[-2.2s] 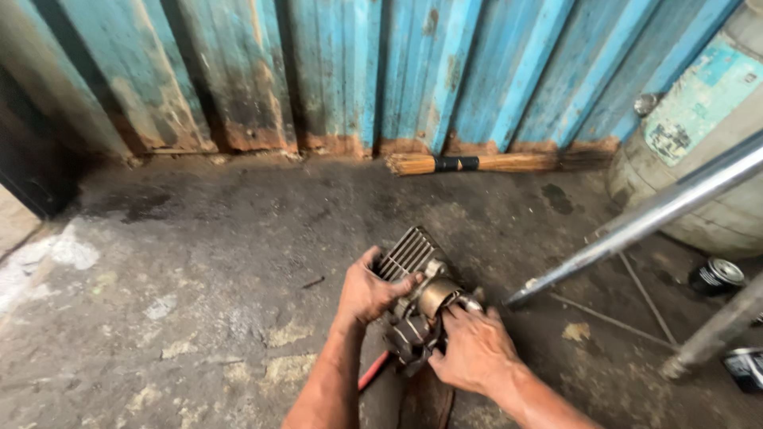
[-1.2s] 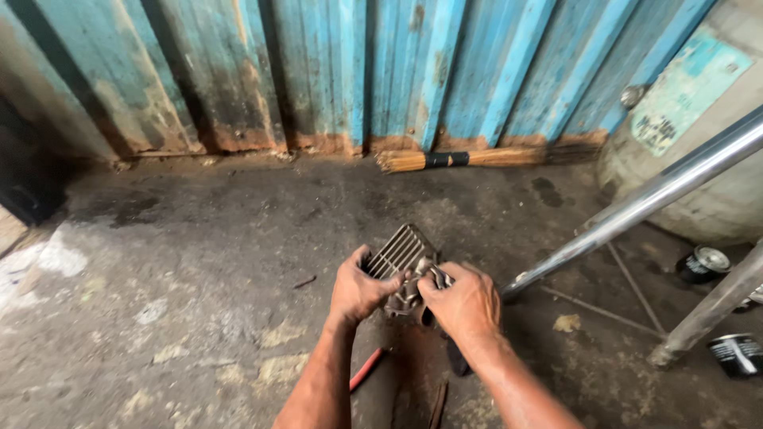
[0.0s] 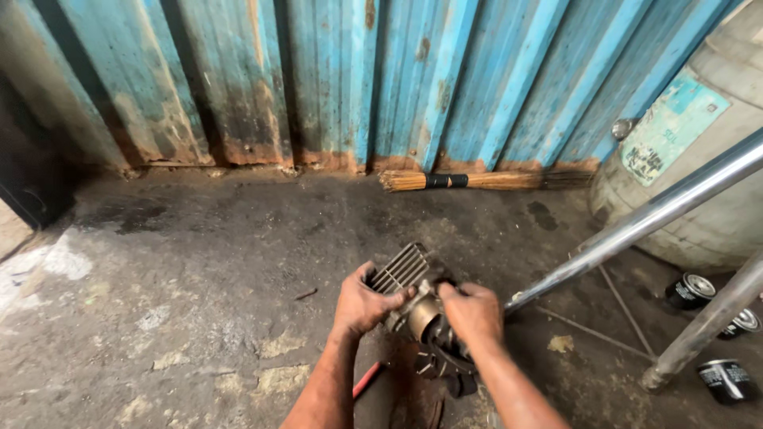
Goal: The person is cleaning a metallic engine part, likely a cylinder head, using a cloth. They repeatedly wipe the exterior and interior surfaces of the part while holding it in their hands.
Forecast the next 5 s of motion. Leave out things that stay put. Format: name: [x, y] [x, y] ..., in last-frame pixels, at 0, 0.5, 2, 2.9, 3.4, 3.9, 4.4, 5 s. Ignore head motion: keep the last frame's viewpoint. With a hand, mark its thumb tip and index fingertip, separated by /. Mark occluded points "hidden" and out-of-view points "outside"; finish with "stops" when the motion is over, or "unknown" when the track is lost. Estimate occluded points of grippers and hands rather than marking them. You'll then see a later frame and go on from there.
finned metal engine cylinder: [411, 286] [401, 279] [395, 282] [400, 281] [396, 284] [393, 281] [386, 282] [409, 289]
dark cloth with white stripes: [444, 343] [418, 288] [459, 298] [500, 380] stops
small piece of sandpaper: hidden hidden hidden hidden [437, 349] hidden hidden [424, 325]
left hand: [411, 293]/[396, 271] [398, 297]/[385, 279] [385, 285]/[370, 275] [392, 282]/[373, 270] [386, 285]/[370, 275] [378, 280]/[365, 272] [387, 270]/[353, 259] [416, 290]/[367, 254]
right hand: [444, 283]/[461, 284] [416, 302]/[425, 303] [445, 316]/[455, 309] [416, 386]/[414, 357] [450, 361]/[440, 357] [488, 394]/[486, 371] [485, 324]/[487, 320] [430, 372]/[427, 332]

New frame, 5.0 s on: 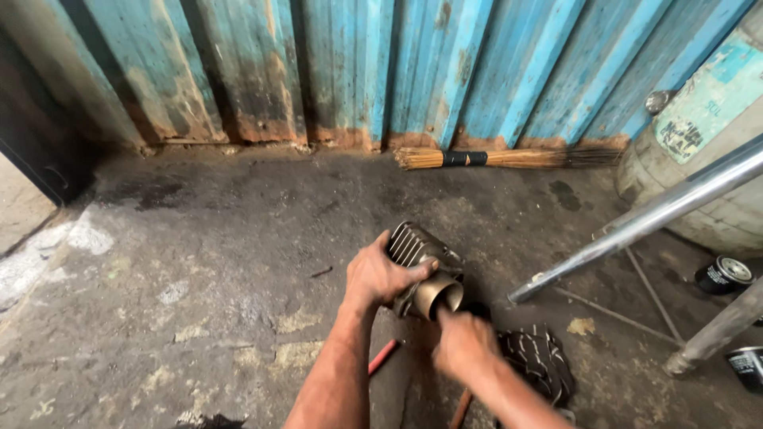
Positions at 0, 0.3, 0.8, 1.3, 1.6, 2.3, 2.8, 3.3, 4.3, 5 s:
left hand: [432, 270]/[382, 233] [437, 277]/[396, 241] [430, 277]/[397, 242] [422, 270]/[372, 236] [427, 272]/[390, 238] [432, 271]/[384, 234] [430, 271]/[384, 236] [431, 269]/[398, 241] [426, 266]/[401, 239] [438, 277]/[409, 243]
right hand: [444, 352]/[442, 312] [459, 351]/[449, 312] [420, 384]/[439, 331] [456, 363]/[449, 295] [428, 378]/[441, 316] [431, 385]/[436, 316] [475, 367]/[454, 307] [426, 384]/[438, 320] [481, 364]/[446, 290] [452, 375]/[444, 321]

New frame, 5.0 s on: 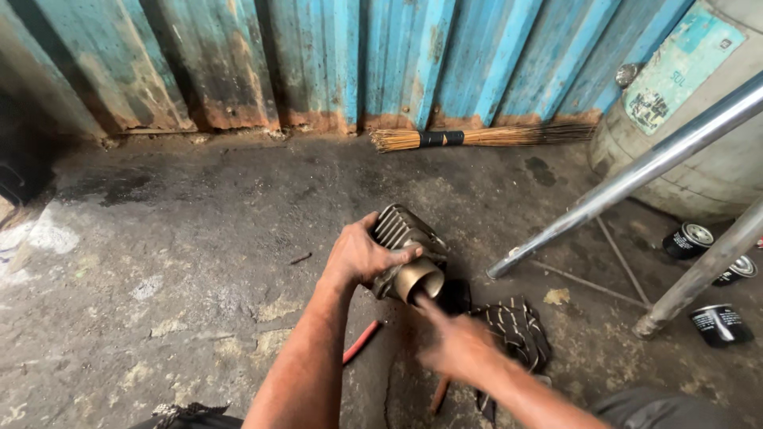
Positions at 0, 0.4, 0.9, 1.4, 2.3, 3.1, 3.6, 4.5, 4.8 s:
small piece of sandpaper: [417, 296] [415, 290] [413, 284] [424, 278] [414, 281] [414, 288] [416, 291] [419, 280] [421, 283]
left hand: [414, 255]/[386, 223] [430, 254]/[396, 222] [407, 228]/[369, 209] [403, 233]/[365, 206] [395, 236]/[358, 211] [398, 240]/[380, 215] [398, 237]/[366, 210] [397, 235]/[361, 207] [397, 234]/[368, 205]
right hand: [433, 352]/[425, 300] [418, 301]/[431, 312] [425, 327]/[422, 283] [452, 335]/[434, 274] [434, 338]/[424, 302] [437, 333]/[418, 285] [455, 346]/[431, 287] [441, 332]/[429, 282] [457, 346]/[441, 284]

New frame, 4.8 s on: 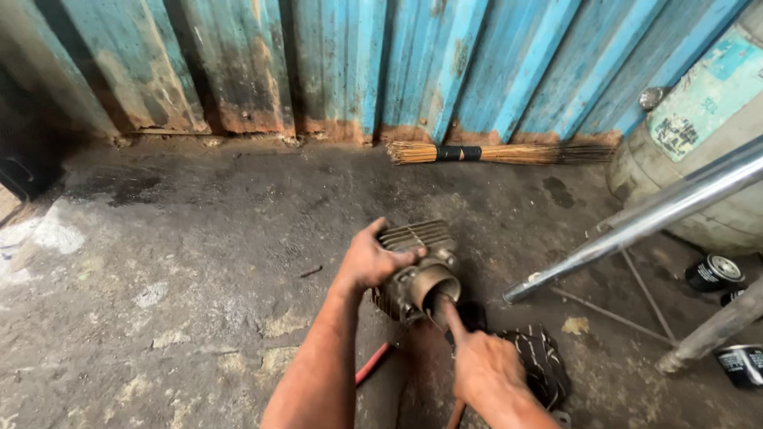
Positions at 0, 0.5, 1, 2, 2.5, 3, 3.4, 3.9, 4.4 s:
left hand: [421, 254]/[390, 222] [423, 258]/[398, 228] [427, 261]/[393, 225] [431, 263]/[394, 227] [429, 264]/[391, 226] [426, 250]/[383, 220] [428, 255]/[388, 222] [431, 260]/[403, 230] [435, 262]/[405, 230]
right hand: [478, 376]/[461, 307] [464, 362]/[456, 303] [435, 347]/[439, 299] [444, 391]/[448, 315] [448, 379]/[450, 312] [457, 377]/[459, 298] [444, 372]/[456, 299] [406, 356]/[441, 310] [400, 360]/[414, 316]

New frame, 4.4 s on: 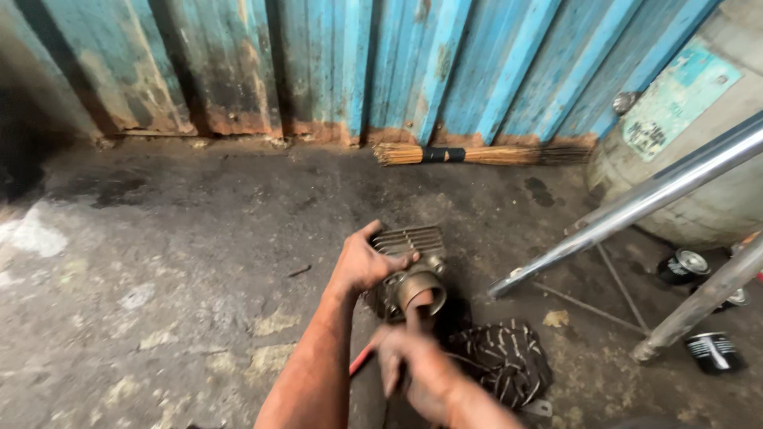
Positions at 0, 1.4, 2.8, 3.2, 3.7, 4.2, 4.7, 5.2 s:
finned metal engine cylinder: [405, 273] [403, 267] [424, 276] [430, 277] [431, 277] [432, 275] [428, 282] [427, 276]
small piece of sandpaper: [420, 303] [447, 278] [441, 304] [440, 310] [445, 303] [453, 316] [454, 313] [431, 314]
left hand: [414, 259]/[385, 228] [408, 250]/[370, 226] [436, 274]/[410, 265] [439, 278]/[414, 264] [441, 278]/[412, 267] [437, 278]/[414, 262] stops
right hand: [381, 355]/[394, 312] [447, 274]/[448, 262] [446, 299]/[451, 297] [451, 293]/[454, 297] [448, 296]/[450, 297] [461, 295]/[452, 298] [455, 296]/[452, 300] [439, 315]/[445, 311]

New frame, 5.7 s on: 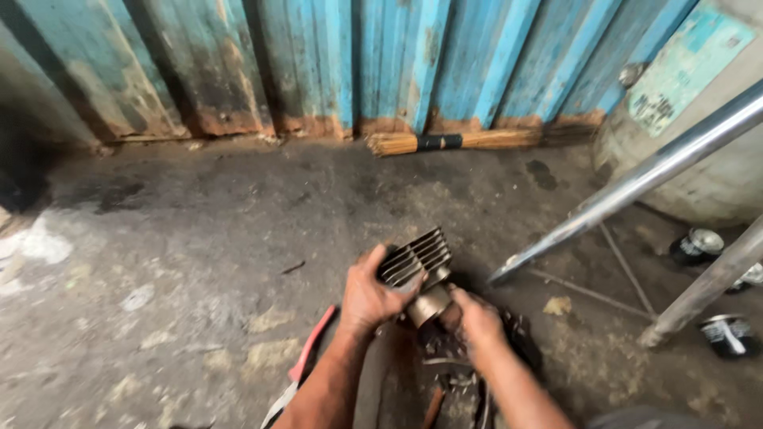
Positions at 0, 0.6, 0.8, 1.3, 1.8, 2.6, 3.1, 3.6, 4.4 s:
small piece of sandpaper: [451, 312] [451, 292] [450, 295] [449, 303] [420, 296] [427, 299] [420, 299] [425, 298] [433, 287]
right hand: [453, 282]/[444, 289] [450, 275]/[449, 275] [452, 272]/[449, 271] [450, 279]/[443, 283] [432, 295]/[435, 289] [436, 298]/[440, 295] [423, 295]/[430, 296] [434, 292]/[439, 295] [440, 290]/[444, 292]

